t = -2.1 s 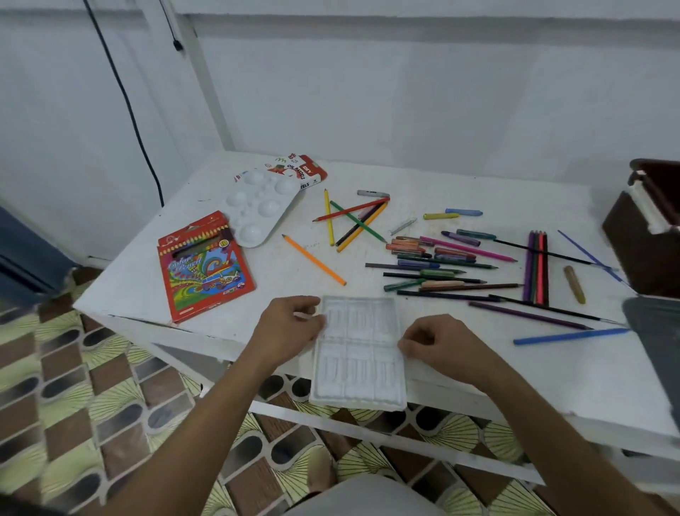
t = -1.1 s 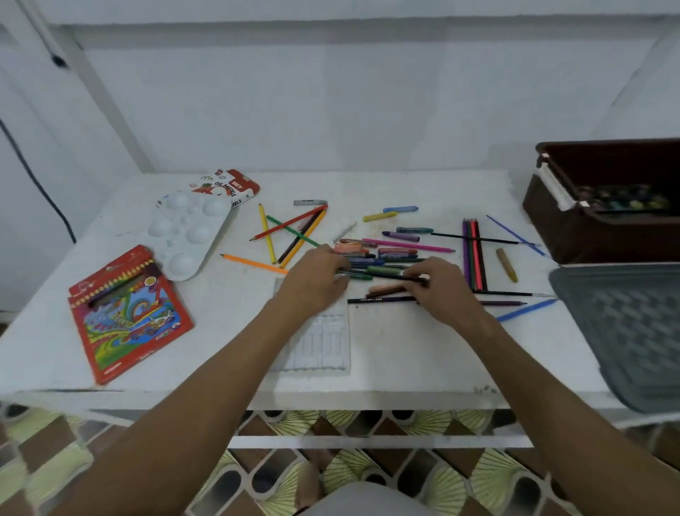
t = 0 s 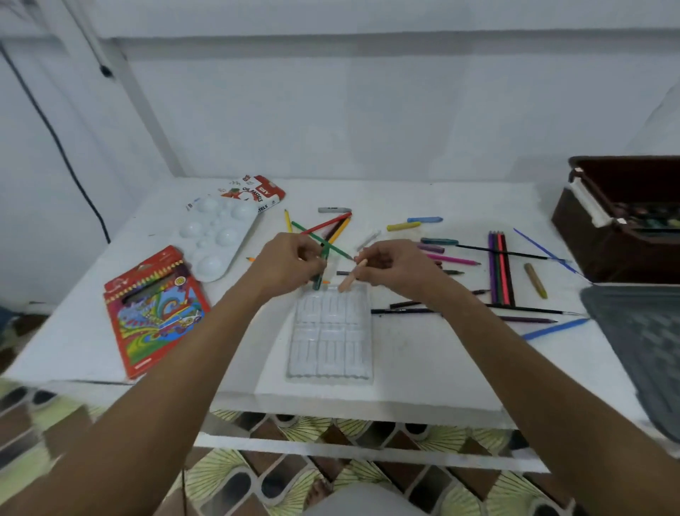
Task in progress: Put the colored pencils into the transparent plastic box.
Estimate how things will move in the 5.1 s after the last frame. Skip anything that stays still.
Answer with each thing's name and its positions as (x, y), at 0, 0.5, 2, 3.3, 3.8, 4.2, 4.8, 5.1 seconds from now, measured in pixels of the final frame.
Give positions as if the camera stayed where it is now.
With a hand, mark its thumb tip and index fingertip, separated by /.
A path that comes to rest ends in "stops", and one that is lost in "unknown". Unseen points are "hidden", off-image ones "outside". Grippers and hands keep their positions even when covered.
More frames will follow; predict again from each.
dark green oil pastel: (321, 270) (293, 301) (299, 315) stops
peach oil pastel: (353, 275) (306, 306) (307, 313) stops
blue oil pastel: hidden hidden hidden (343, 250) (304, 301) (314, 304) stops
light green oil pastel: (406, 283) (406, 283) hidden (376, 269) (326, 296) (326, 302) (324, 308) (324, 307)
left hand: (322, 262)/(321, 258) (298, 290)/(292, 287) (316, 279)/(315, 276) (339, 259)/(337, 258) (306, 307)/(305, 306) (316, 306)/(311, 295) (310, 301)/(315, 297) (312, 303)/(317, 296)
right hand: (355, 272)/(354, 265) (301, 286)/(316, 280) (338, 291)/(337, 281) (383, 275)/(377, 264) (326, 304)/(330, 299) (325, 307)/(332, 303) (323, 310)/(321, 303) (322, 312)/(319, 301)

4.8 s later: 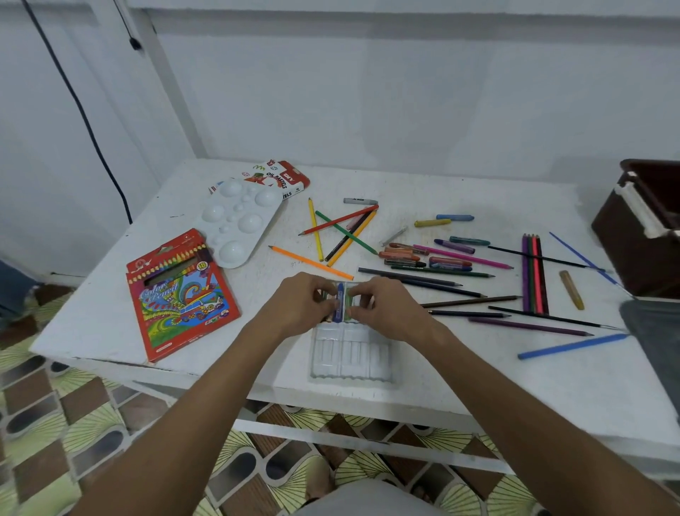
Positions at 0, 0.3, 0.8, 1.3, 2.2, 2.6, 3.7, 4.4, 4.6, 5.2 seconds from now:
red-orange oil pastel: (398, 253) (398, 253) (398, 253) (398, 253) (392, 244) (355, 291) (357, 304) (357, 303) (357, 303) hidden
black oil pastel: (402, 264) (402, 264) (402, 264) (402, 264) (406, 259) (370, 303) (366, 302) (366, 302) (366, 302) (373, 303)
left hand: (336, 296)/(340, 292) (337, 298)/(342, 291) (344, 294)/(342, 296) (393, 249)/(397, 242) (379, 253)/(386, 242) (357, 305)/(356, 296) (360, 303)/(370, 297) (364, 311)/(366, 296) (361, 310)/(366, 293) (438, 251)/(441, 247)
right hand: (348, 306)/(346, 299) (347, 309)/(345, 297) (355, 301)/(351, 288) (421, 262)/(419, 253) (417, 250)/(414, 245) (364, 280)/(366, 275) (364, 307)/(358, 286) (360, 306)/(355, 286) (361, 307)/(356, 287) (470, 270)/(469, 264)

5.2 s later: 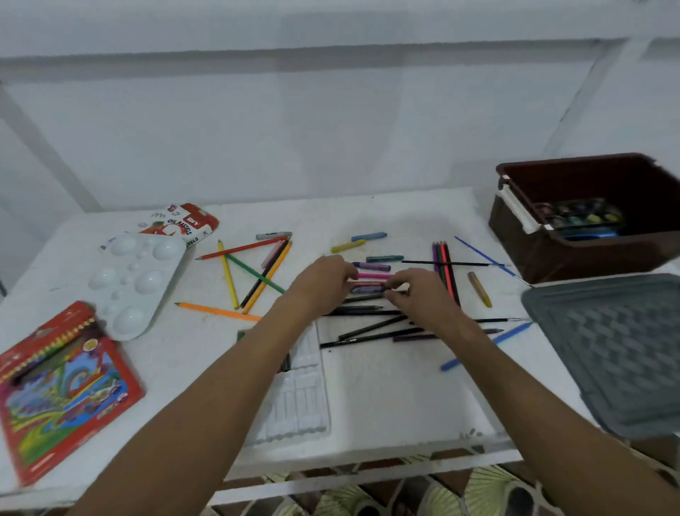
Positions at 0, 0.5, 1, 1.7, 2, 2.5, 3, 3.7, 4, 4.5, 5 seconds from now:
red oil pastel: (365, 284) (369, 283) (302, 290) (293, 339) (294, 349) stops
dark blue oil pastel: (370, 289) (379, 289) (331, 299) (304, 344) stops
brown oil pastel: (321, 278) (321, 278) (321, 278) (321, 278) (321, 278) (321, 278) (321, 278) (323, 275) (312, 280) (314, 337) (311, 344)
orange oil pastel: (319, 282) (319, 282) (319, 282) (319, 282) (319, 282) (319, 282) (319, 282) (319, 281) (286, 286) (236, 396) (233, 411)
left hand: (353, 277)/(357, 271) (358, 283)/(356, 286) (297, 302)/(297, 304) (298, 339)/(302, 327) (295, 341)/(299, 336) (298, 345)/(298, 344) (307, 283)/(306, 271) (306, 281)/(304, 281) (285, 287)/(282, 281) (241, 397)/(240, 384) (248, 410)/(239, 394)
right hand: (386, 290)/(384, 284) (381, 290)/(381, 282) (333, 287)/(325, 281) (299, 335)/(296, 326) (303, 342)/(296, 328) (301, 348)/(300, 320) (336, 284)/(331, 276) (336, 280)/(334, 282) (320, 288)/(318, 284) (313, 341)/(319, 325) (305, 341)/(303, 327)

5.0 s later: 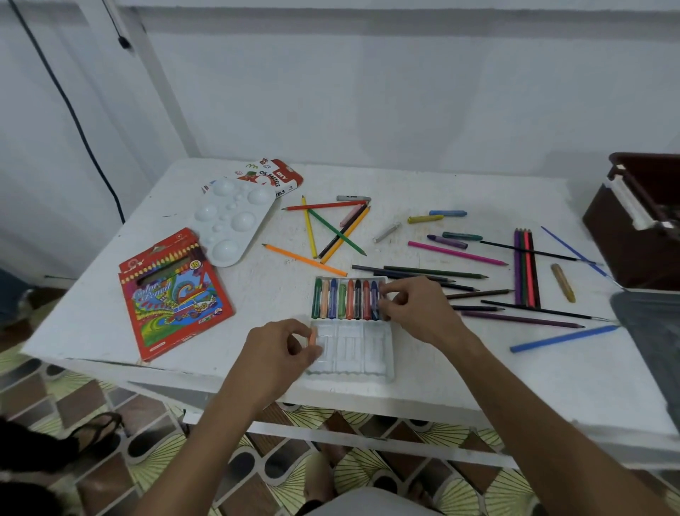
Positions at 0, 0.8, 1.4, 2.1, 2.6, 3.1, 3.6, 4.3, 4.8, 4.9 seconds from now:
white oil pastel: (387, 232) (387, 232) (387, 232) (398, 227) (343, 264) (317, 336) (314, 347) (320, 353) stops
purple oil pastel: (447, 241) (447, 241) (447, 241) (441, 238) (377, 263) (335, 343) (324, 345) stops
left hand: (323, 343)/(315, 330) (314, 350)/(319, 331) (377, 242)/(373, 236) (394, 230)/(392, 223) (347, 269)/(340, 261) (322, 341)/(317, 327) (321, 338)/(322, 324) (324, 341)/(327, 322) (326, 336)/(330, 327) (320, 300)/(320, 294)
right hand: (379, 296)/(376, 284) (382, 300)/(377, 281) (438, 241)/(435, 234) (444, 239)/(447, 241) (381, 267)/(378, 266) (332, 335)/(332, 330) (325, 341)/(319, 320) (327, 338)/(321, 318) (325, 341)/(323, 327) (338, 302)/(337, 293)

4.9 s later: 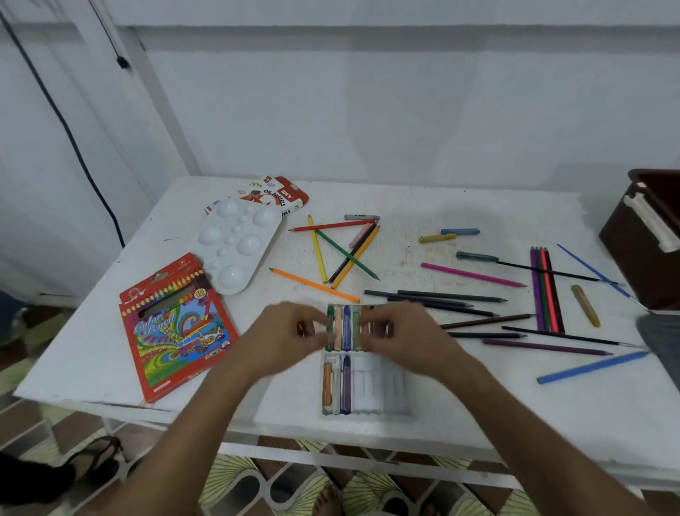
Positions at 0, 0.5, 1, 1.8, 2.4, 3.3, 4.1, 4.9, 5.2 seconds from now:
gray oil pastel: (362, 217) (362, 217) (352, 218) (334, 266) (346, 327) (354, 376) (357, 383) stops
pink oil pastel: (359, 236) (359, 236) (358, 239) (380, 265) (375, 327) (365, 375) (367, 384) stops
left hand: (335, 333)/(335, 326) (339, 212)/(340, 206) (355, 214)/(352, 215) (322, 273)/(330, 274) (336, 337)/(345, 336) (361, 385)/(357, 370) (366, 392)/(360, 371) (366, 394)/(367, 368) (365, 364)/(364, 346)
right hand: (355, 335)/(352, 324) (367, 229)/(362, 226) (361, 236)/(354, 236) (378, 270)/(378, 268) (374, 339)/(372, 331) (368, 372)/(360, 341) (361, 384)/(352, 353) (359, 400)/(358, 354) (373, 378)/(368, 352)

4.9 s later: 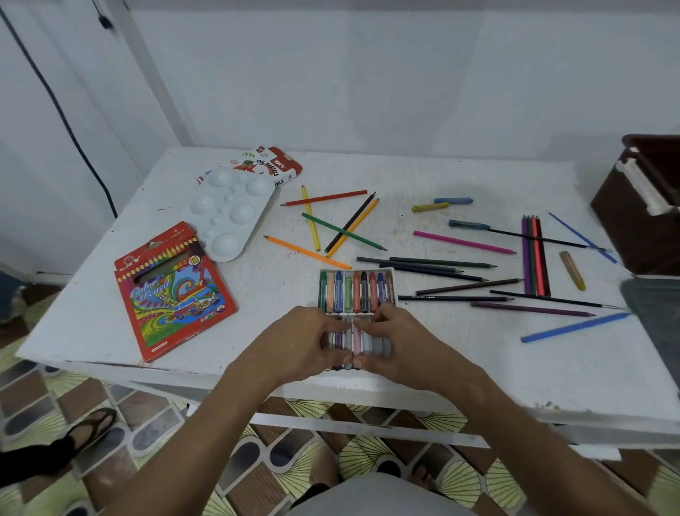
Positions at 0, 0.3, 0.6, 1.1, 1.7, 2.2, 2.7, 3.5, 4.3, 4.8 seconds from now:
yellow oil pastel: (430, 207) (430, 207) (430, 207) (437, 206) (400, 237) (358, 324) (366, 330) (366, 344) stops
teal oil pastel: (470, 225) (470, 225) (470, 225) (467, 225) (448, 240) (385, 330) (378, 347) stops
left hand: (356, 352)/(358, 328) (356, 323)/(356, 308) (408, 240)/(404, 232) (428, 203)/(429, 192) (399, 249)/(397, 239) (360, 338)/(359, 317) (377, 335)/(375, 328) (375, 352)/(375, 331) (461, 205)/(459, 193) (456, 205)/(451, 207)
right hand: (350, 357)/(350, 317) (363, 337)/(358, 313) (444, 249)/(442, 237) (474, 225)/(475, 213) (441, 242)/(439, 236) (374, 327)/(387, 311) (373, 327)/(369, 321) (374, 343)/(367, 318) (569, 269)/(573, 267) (577, 265)/(577, 260)

